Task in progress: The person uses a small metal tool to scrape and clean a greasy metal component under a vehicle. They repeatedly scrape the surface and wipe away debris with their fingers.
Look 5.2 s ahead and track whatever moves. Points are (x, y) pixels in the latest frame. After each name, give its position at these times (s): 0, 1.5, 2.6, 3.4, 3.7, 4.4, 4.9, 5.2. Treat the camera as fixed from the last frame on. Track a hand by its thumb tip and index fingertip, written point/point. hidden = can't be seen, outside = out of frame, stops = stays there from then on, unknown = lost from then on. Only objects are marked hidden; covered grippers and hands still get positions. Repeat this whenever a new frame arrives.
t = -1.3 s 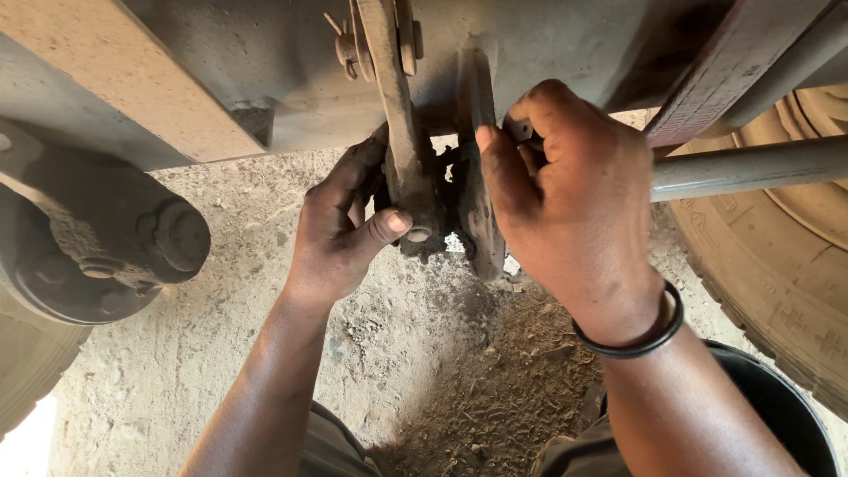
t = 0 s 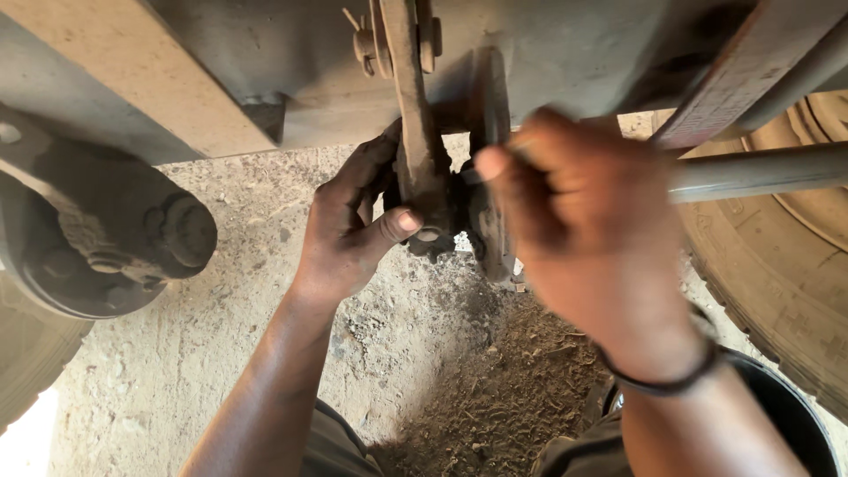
thin flat metal scraper blade: (474, 174) (480, 187) hidden (505, 175) (516, 197) (519, 186) (529, 173) (539, 166)
left hand: (414, 225)/(397, 131) (414, 220)/(398, 124) (414, 216)/(396, 127) (426, 215)/(409, 123) (422, 210)/(406, 123) stops
right hand: (474, 140)/(508, 188) (511, 189)/(542, 207) (476, 156)/(513, 196) (527, 164)/(564, 212) (542, 189)/(575, 215) (559, 162)/(587, 201) (575, 149)/(585, 191) (579, 124)/(587, 182)

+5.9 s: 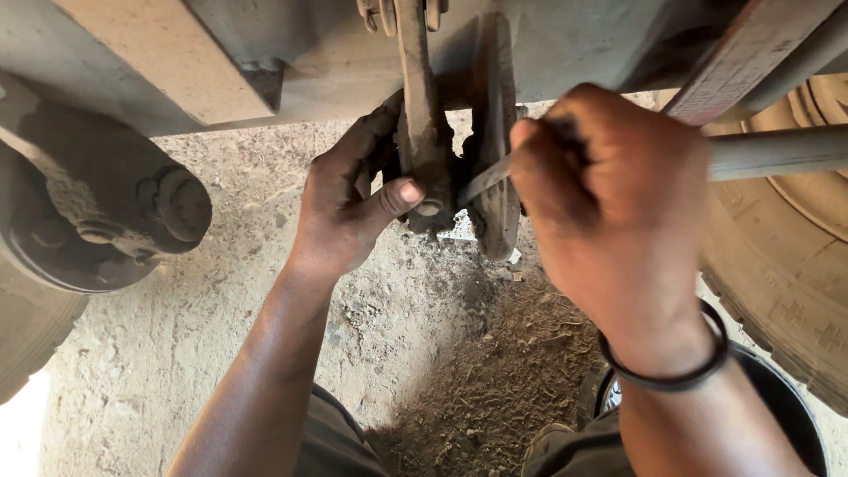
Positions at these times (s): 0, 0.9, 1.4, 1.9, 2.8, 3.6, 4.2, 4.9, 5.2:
thin flat metal scraper blade: (501, 170) (548, 143) (539, 154) (486, 193) (489, 187) (513, 195) (557, 277) (518, 247) (517, 239)
left hand: (419, 188)/(399, 96) (413, 188)/(396, 96) (420, 187)/(400, 92) (420, 190)/(402, 93) (425, 191)/(404, 95) (431, 180)/(412, 87) (499, 280)/(498, 301) (509, 260)/(513, 284) (521, 250)/(523, 274)
right hand: (531, 117)/(552, 176) (578, 101)/(599, 167) (560, 87)/(572, 150) (541, 131)/(565, 191) (513, 134)/(540, 184) (507, 169)/(539, 199) (590, 293)/(595, 305) (524, 312)/(525, 329) (522, 315)/(527, 330)

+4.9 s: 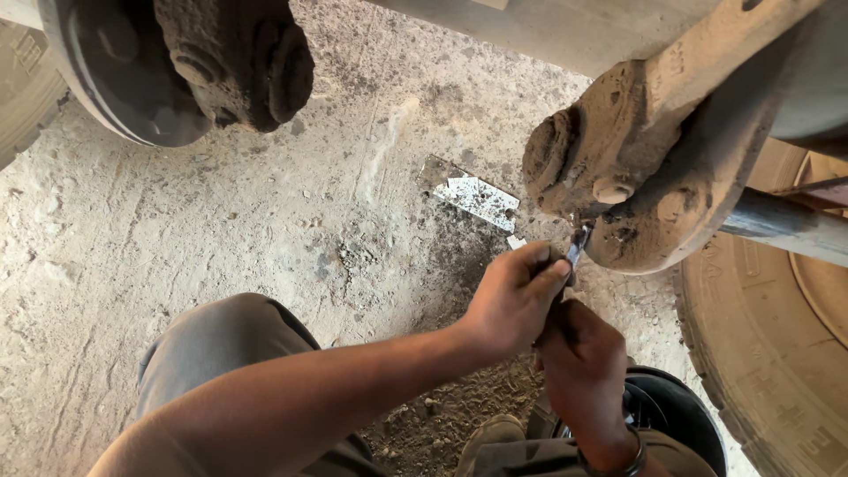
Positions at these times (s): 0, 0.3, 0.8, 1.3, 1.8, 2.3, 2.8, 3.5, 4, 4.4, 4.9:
thin flat metal scraper blade: (572, 256) (576, 248) (587, 273) (586, 255) (586, 248) (586, 252) (582, 248) (593, 252) (572, 247) (592, 253) (616, 299)
left hand: (564, 264)/(557, 289) (577, 260)/(569, 283) (582, 284)/(575, 309) (587, 268)/(574, 294) (588, 270)/(583, 298) (579, 262)/(578, 289) (578, 258)/(573, 283) (595, 264)/(582, 290) (562, 267)/(557, 295) (587, 262)/(580, 293) (609, 257)/(619, 281)
right hand: (547, 319)/(542, 335) (548, 321)/(547, 337) (545, 346)/(550, 350) (552, 327)/(559, 343) (553, 326)/(561, 343) (556, 328)/(561, 345) (554, 329)/(559, 346) (543, 326)/(549, 333) (536, 326)/(539, 351) (561, 330)/(555, 343) (642, 342)/(640, 375)

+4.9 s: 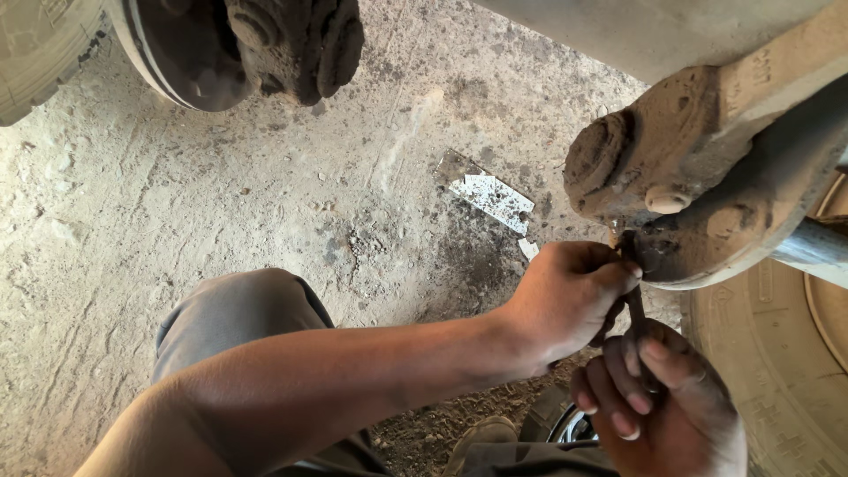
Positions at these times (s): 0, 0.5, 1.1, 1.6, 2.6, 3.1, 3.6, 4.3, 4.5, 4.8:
thin flat metal scraper blade: (636, 307) (624, 290) (622, 278) (595, 285) (613, 288) (617, 275) (624, 277) (610, 312) (612, 316) (625, 306)
left hand: (633, 265)/(638, 290) (618, 246)/(629, 266) (614, 236)/(628, 262) (607, 240)/(599, 270) (609, 237)/(610, 270) (624, 229)/(620, 269) (625, 233)/(631, 258) (624, 274)/(626, 298) (626, 271)/(626, 288) (630, 260)/(635, 284)
right hand: (662, 352)/(655, 384) (647, 315)/(637, 346) (630, 303)/(620, 314) (603, 310)/(589, 335) (623, 313)/(607, 342) (633, 295)/(607, 324) (631, 302)/(622, 339) (590, 349)/(577, 367) (603, 348)/(589, 363) (629, 346)/(615, 373)

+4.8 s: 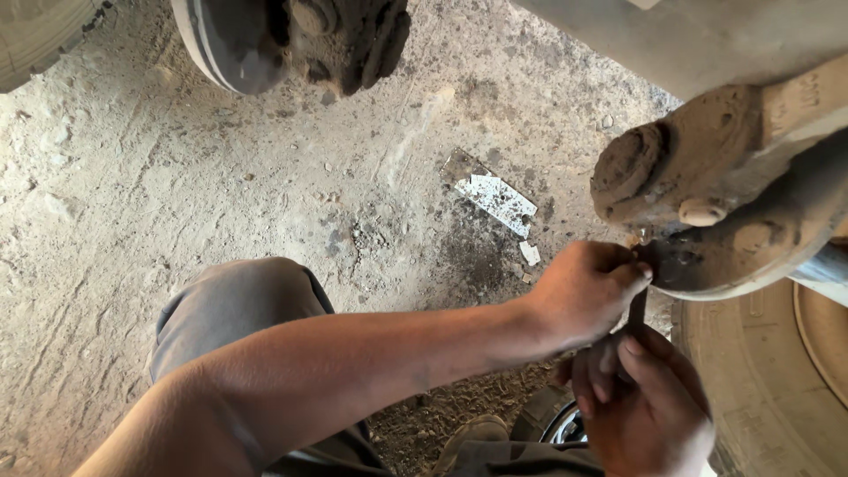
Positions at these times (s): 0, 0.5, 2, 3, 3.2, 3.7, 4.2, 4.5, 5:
thin flat metal scraper blade: (637, 309) (630, 274) (597, 273) (599, 291) (590, 300) (568, 302) (618, 253) hidden hidden
left hand: (645, 265)/(645, 289) (620, 244)/(626, 286) (613, 239)/(616, 264) (604, 283)/(591, 313) (595, 277)/(587, 303) (576, 212)/(575, 232) (616, 266)/(605, 264) (610, 273)/(598, 273) (612, 271)/(601, 270)
right hand: (641, 348)/(626, 373) (649, 292)/(623, 322) (579, 298)/(566, 309) (581, 335)/(578, 340) (576, 318)/(562, 318) (565, 317)/(552, 323) (559, 312)/(549, 292) (575, 314)/(558, 304) (567, 312)/(566, 291)

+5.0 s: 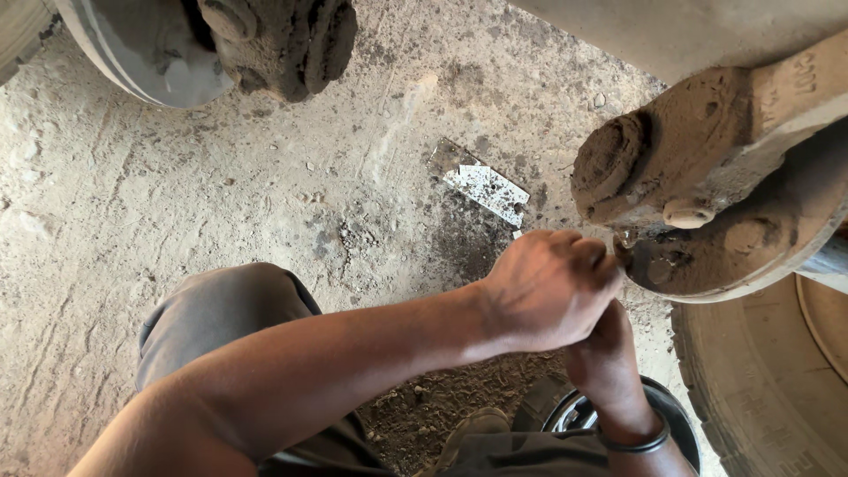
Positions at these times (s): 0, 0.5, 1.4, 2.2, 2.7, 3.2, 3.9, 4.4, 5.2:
thin flat metal scraper blade: hidden hidden hidden hidden hidden hidden hidden (623, 253) (611, 275)
left hand: (608, 280)/(597, 279) (601, 280)/(599, 274) (612, 272)/(618, 269) (605, 276)/(610, 269) (614, 275)/(613, 272) (603, 270)/(617, 252) (620, 284)/(619, 280) (616, 281)/(609, 282) (616, 261)/(606, 279)
right hand: (564, 319)/(562, 298) (567, 307)/(567, 295) (574, 312)/(559, 295) (583, 311)/(564, 294) (572, 303)/(562, 275) (560, 308)/(558, 269) (576, 302)/(569, 275) (561, 296)/(551, 297) (565, 302)/(555, 295)

